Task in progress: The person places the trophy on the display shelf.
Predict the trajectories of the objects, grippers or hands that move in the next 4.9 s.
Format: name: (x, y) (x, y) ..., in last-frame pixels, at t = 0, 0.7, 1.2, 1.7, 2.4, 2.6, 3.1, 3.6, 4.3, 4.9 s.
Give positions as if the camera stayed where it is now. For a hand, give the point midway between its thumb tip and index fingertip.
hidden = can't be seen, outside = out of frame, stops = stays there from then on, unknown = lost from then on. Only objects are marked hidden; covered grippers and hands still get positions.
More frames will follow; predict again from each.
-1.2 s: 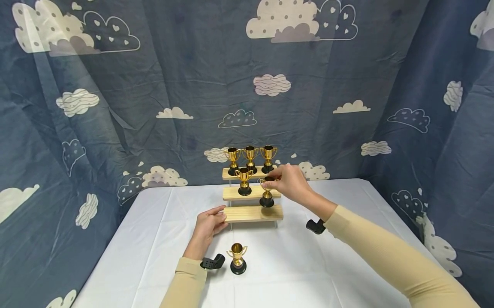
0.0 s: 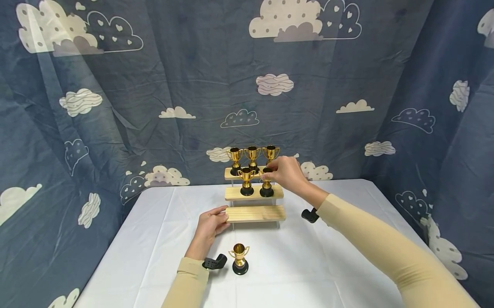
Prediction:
right hand: (270, 173) (269, 173) (268, 173) (270, 171) (271, 171) (271, 172) (271, 176) (267, 187) (262, 204) (254, 221)

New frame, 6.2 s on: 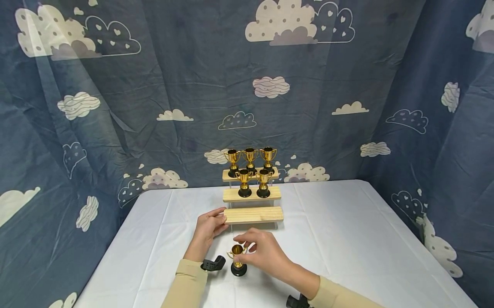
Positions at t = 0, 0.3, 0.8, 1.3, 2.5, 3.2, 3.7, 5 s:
small gold trophy with black base: (239, 260) (238, 260) (238, 260) (238, 260) (241, 249) (248, 231) (253, 219) (256, 207)
right hand: (240, 248) (240, 250) (240, 251) (240, 251) (243, 238) (251, 220) (257, 208) (259, 195)

